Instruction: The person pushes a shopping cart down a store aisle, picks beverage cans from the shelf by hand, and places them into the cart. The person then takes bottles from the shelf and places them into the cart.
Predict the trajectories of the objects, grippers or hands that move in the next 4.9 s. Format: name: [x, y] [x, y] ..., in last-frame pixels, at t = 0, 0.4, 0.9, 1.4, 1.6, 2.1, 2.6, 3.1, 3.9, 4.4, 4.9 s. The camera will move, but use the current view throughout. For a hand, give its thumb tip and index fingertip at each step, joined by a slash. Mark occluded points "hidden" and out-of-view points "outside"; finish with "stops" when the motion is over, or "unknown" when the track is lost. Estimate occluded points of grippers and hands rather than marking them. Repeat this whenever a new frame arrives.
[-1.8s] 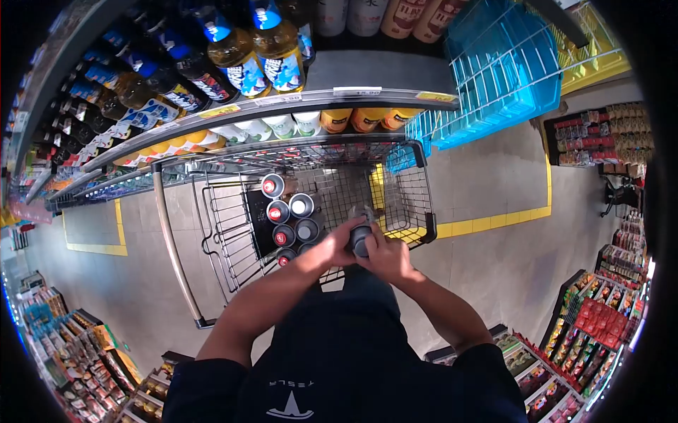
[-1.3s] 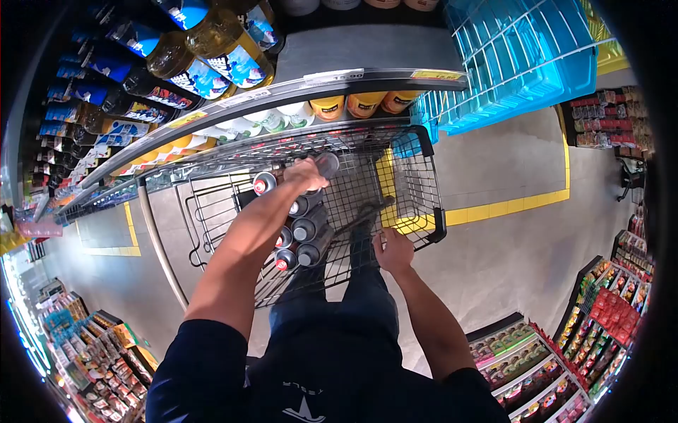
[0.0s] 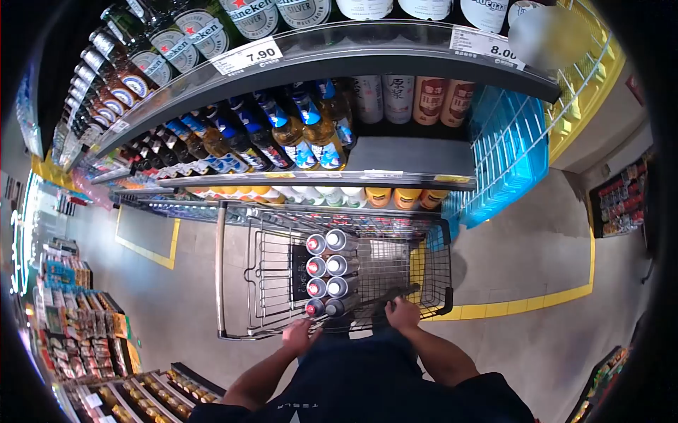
wire shopping cart: [344, 270] [340, 274] [323, 278] [300, 295] [294, 292] [289, 282] [281, 272] [267, 266] [263, 263] [268, 262] [269, 267]
left hand: [324, 333]/[315, 321] [328, 338]/[318, 330] [321, 342]/[314, 335] [295, 352]/[290, 348] [287, 348]/[283, 342] [270, 336]/[269, 328] [261, 328]/[259, 320] [254, 322]/[255, 317] [250, 316]/[253, 313] [253, 318]/[249, 309] [249, 317]/[249, 309]
right hand: [388, 304]/[395, 305] [383, 306]/[394, 310] [377, 331]/[386, 326] [350, 347]/[363, 339] [341, 344]/[354, 337] [320, 336]/[335, 328] [305, 328]/[324, 319] [304, 323]/[322, 316] [302, 318]/[320, 311] stops

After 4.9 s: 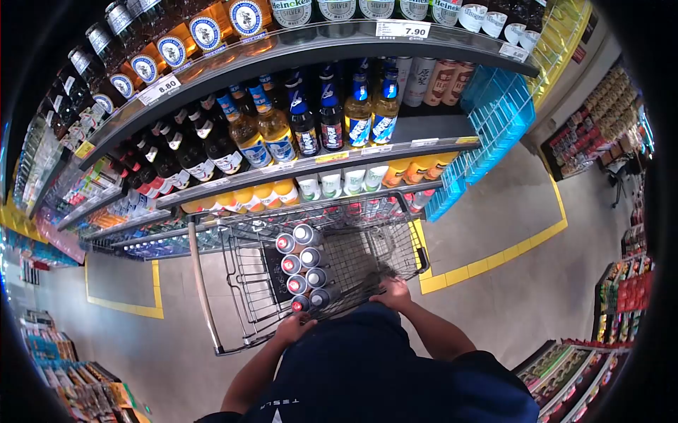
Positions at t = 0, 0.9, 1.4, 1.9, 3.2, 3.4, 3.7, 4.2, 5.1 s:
wire shopping cart: [318, 264] [308, 261] [311, 266] [312, 268] [299, 269] [294, 272] [283, 277] [261, 279] [225, 275]
left hand: [317, 323]/[307, 317] [305, 328]/[296, 316] [305, 329]/[300, 322] [306, 326]/[299, 321] [296, 330]/[295, 325] [291, 336]/[287, 329] [275, 340]/[273, 333] [245, 337]/[246, 332] [216, 330]/[216, 325]
right hand: [370, 301]/[381, 287] [371, 300]/[384, 289] [370, 302]/[383, 291] [370, 301]/[383, 289] [365, 305]/[379, 297] [357, 310]/[372, 302] [339, 313]/[353, 306] [306, 316]/[320, 308] [272, 313]/[285, 306]

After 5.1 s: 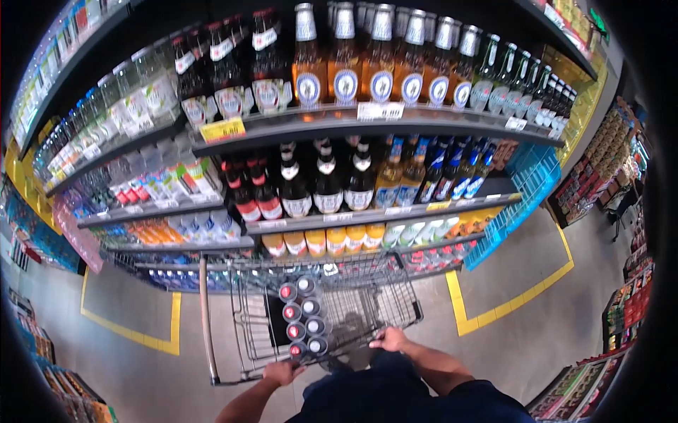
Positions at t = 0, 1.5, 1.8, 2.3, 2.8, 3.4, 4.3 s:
left hand: [305, 369]/[297, 365] [305, 369]/[306, 363] [308, 365]/[305, 357] [324, 355]/[317, 351] [313, 347]/[306, 345] stops
right hand: [368, 347]/[376, 340] [372, 345]/[377, 338] [373, 346]/[377, 335] [375, 333]/[380, 330] [378, 325]/[383, 325] [330, 199]/[339, 182] [316, 170]/[329, 166]

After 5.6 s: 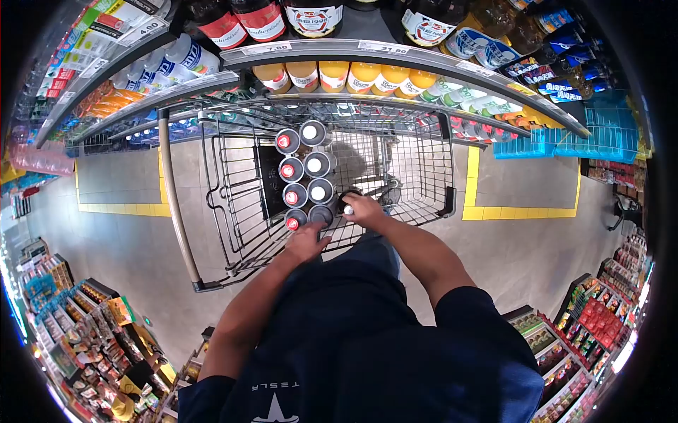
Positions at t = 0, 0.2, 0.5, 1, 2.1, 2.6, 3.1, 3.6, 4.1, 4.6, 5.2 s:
large dark beer bottle with white label: [432, 18] [432, 18] [432, 18] [432, 18] [447, 91] [373, 195] [363, 158] [348, 174] stops
large dark beer bottle with white label: [314, 13] [314, 13] [314, 13] [314, 13] [314, 13] [314, 13] [314, 13] [314, 13] [314, 13] [314, 13] outside
left hand: [329, 239]/[322, 224] [331, 237]/[324, 223] [351, 226]/[343, 203] [354, 219]/[349, 202] [345, 204]/[342, 190] [378, 171]/[385, 188] [371, 176]/[352, 148] [353, 186]/[351, 164] [361, 185]/[358, 162] [363, 191]/[360, 172] [345, 241]/[335, 218]
right hand: [344, 216]/[345, 201] [343, 219]/[343, 201] [347, 220]/[344, 196] [389, 144]/[390, 134] [478, 109]/[497, 82] [365, 214]/[374, 189] [396, 211]/[398, 193] [409, 214]/[412, 210] [410, 215]/[413, 215] [404, 211]/[408, 213] outside

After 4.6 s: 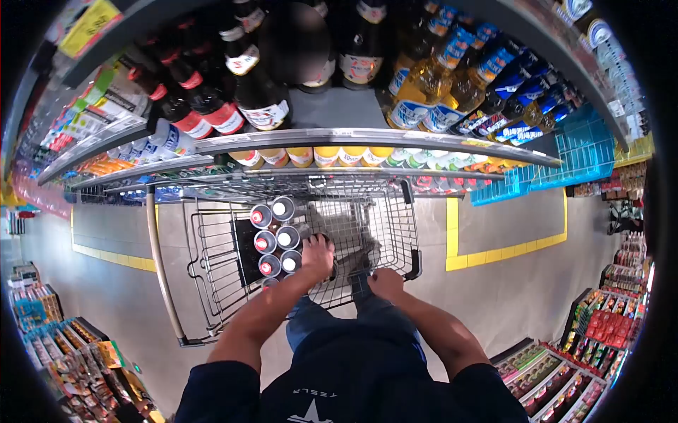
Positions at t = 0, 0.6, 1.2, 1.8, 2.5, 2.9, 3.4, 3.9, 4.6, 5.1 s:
large dark beer bottle with white label: [257, 93] [260, 94] [343, 160] [334, 218] [310, 220] stops
large dark beer bottle with white label: [362, 53] [362, 53] [362, 53] [362, 53] [362, 53] [362, 53] [366, 51] [367, 56] [354, 188] [341, 209]
left hand: [330, 261]/[327, 244] [311, 308]/[303, 287] [315, 297]/[308, 276] [323, 283]/[318, 258] [319, 280]/[316, 262] [321, 286]/[316, 268] [324, 283]/[318, 263] [323, 282]/[317, 263] [324, 281]/[317, 265] [322, 282]/[315, 269]
right hand: [371, 277]/[376, 278] [211, 73]/[263, 78] [372, 179]/[386, 153] [324, 223]/[334, 208] [300, 226]/[307, 210] [322, 228]/[327, 218] [351, 2]/outside [349, 2]/[375, 1] [363, 193]/[384, 169] [333, 212]/[342, 200]

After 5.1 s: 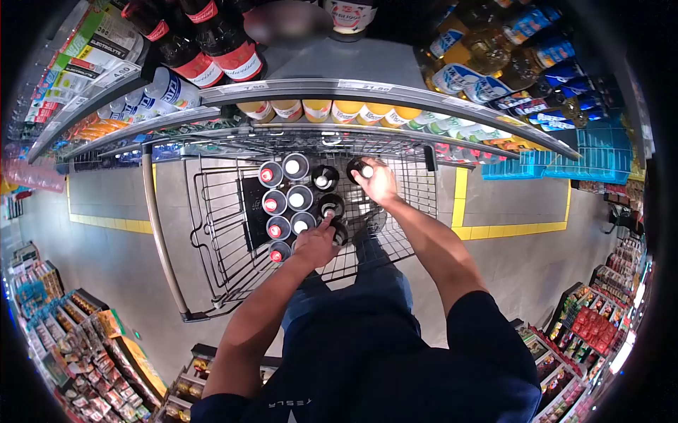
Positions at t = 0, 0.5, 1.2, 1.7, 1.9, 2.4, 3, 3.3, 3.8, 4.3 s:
large dark beer bottle with white label: [351, 15] [351, 15] [351, 15] [352, 3] [355, 5] [428, 87] [364, 203] [357, 193] stops
large dark beer bottle with white label: [291, 19] [291, 19] [291, 19] [291, 19] [291, 19] [291, 19] [291, 19] [291, 19] [291, 19] [293, 2]
right hand: [353, 174]/[363, 161] [341, 166]/[351, 154] [367, 57]/[376, 49] outside outside [489, 120]/[508, 94] [357, 211]/[368, 195] [350, 200]/[359, 185] [366, 187]/[362, 177] outside

